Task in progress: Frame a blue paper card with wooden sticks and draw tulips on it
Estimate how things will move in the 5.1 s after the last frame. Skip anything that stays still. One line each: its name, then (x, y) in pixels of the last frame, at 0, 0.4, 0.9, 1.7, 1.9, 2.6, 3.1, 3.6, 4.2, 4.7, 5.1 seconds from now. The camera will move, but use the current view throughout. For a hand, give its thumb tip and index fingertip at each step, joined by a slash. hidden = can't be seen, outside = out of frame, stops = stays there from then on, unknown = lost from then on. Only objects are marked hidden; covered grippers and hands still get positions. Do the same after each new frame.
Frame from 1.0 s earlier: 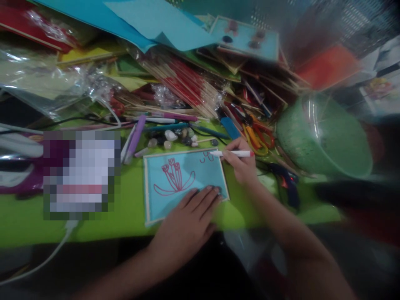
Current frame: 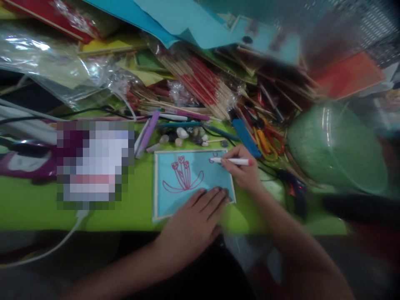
white marker with red end: (232, 161) (232, 161) (235, 161) (236, 159) (237, 159) (236, 160) (234, 163) (234, 160) (234, 160) (242, 154) (240, 154)
right hand: (222, 160)/(226, 161) (222, 160)/(226, 161) (225, 160)/(230, 161) (226, 156)/(232, 159) (227, 156)/(232, 158) (225, 157)/(229, 159) (224, 161)/(228, 163) (224, 158)/(228, 160) (224, 159)/(229, 161) (233, 150)/(237, 153) (230, 150)/(235, 154)

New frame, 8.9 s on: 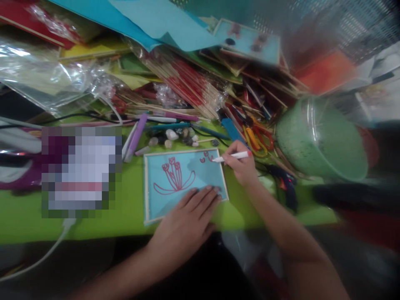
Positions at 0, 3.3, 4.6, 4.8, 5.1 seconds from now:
white marker with red end: (233, 157) (236, 148) (224, 159) stops
left hand: (217, 220)/(221, 197) outside (205, 219)/(214, 205) stops
right hand: (223, 155)/(227, 158) (231, 146)/(231, 145) (212, 158)/(219, 159) stops

